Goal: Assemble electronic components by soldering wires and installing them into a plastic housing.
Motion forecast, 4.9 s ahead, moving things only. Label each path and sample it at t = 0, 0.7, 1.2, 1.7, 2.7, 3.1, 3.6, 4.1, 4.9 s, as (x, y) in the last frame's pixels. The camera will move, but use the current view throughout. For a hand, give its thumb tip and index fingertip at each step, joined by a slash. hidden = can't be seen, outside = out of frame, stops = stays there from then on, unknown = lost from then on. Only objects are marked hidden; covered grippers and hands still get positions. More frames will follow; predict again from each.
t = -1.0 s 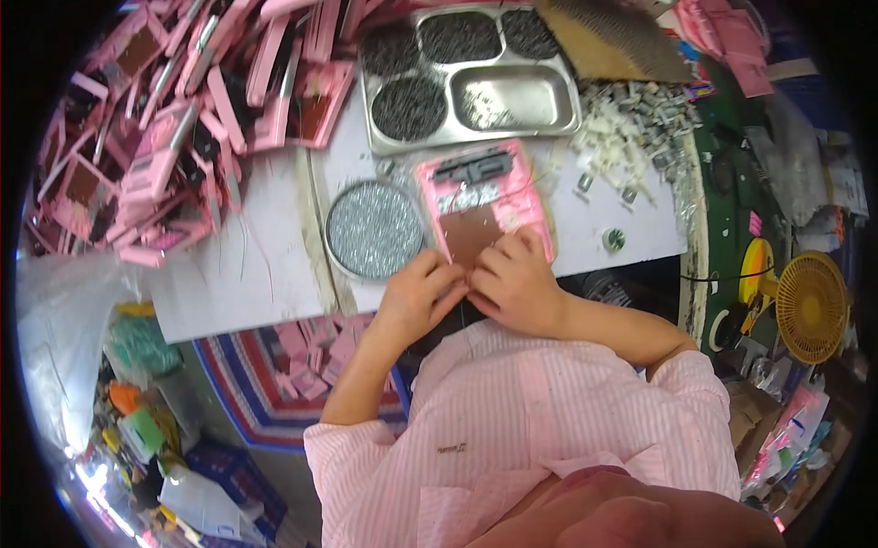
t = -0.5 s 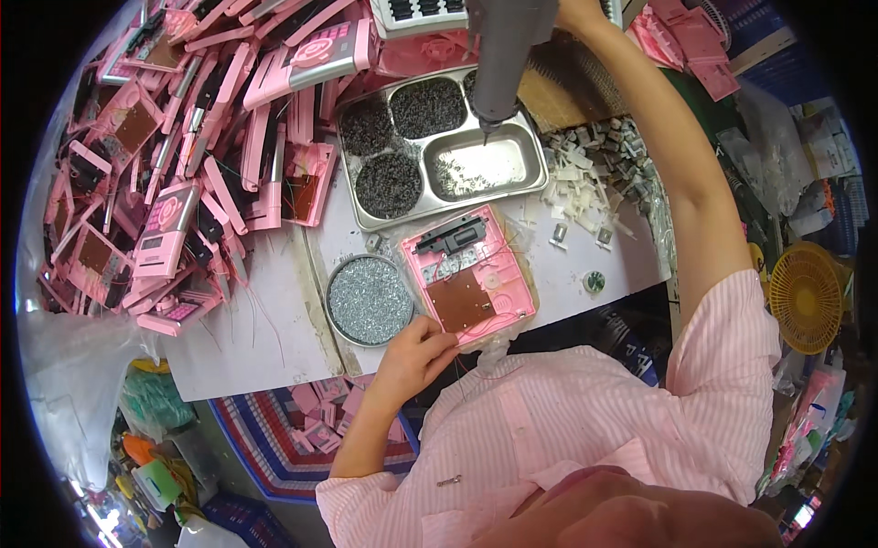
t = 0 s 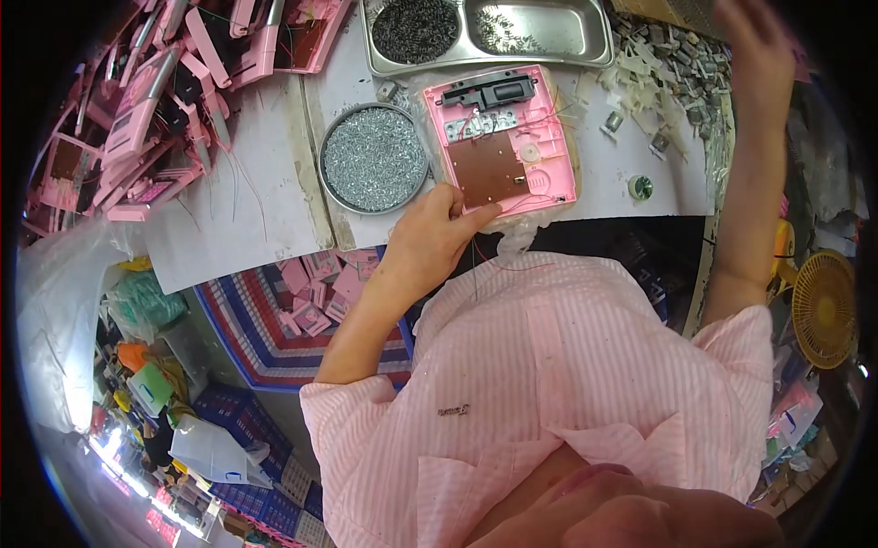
white plastic latch piece: hidden hidden hidden (673, 81) (604, 181) (626, 172) (562, 151) (540, 152) (547, 152)
left hand: (468, 230)/(491, 209) (473, 230)/(490, 209) (471, 232)/(488, 208) (501, 12)/(497, 14) (542, 177)/(557, 174) (545, 172)/(542, 159) (511, 188)/(514, 176) stops

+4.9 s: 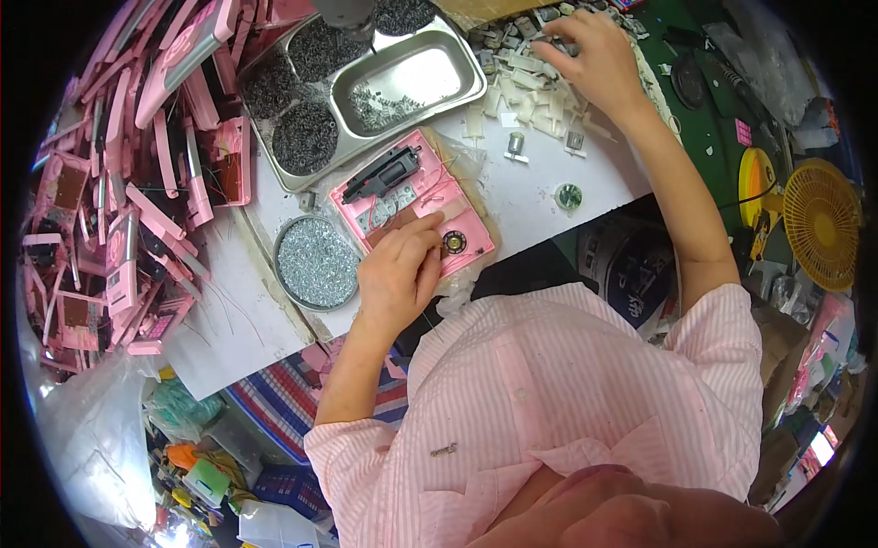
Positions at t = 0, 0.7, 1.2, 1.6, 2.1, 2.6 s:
small silver motor with white mount: (560, 45) (547, 175) (613, 176) (582, 186) (575, 192) (502, 237)
left hand: (437, 250)/(436, 239) (543, 194)/(535, 177) outside outside (490, 251)/(496, 237) (492, 264)/(478, 226)
right hand: (535, 54)/(543, 35) (563, 201)/(554, 166) (612, 203)/(596, 154) (588, 204)/(574, 171) (587, 207)/(570, 179) (511, 260)/(481, 214)

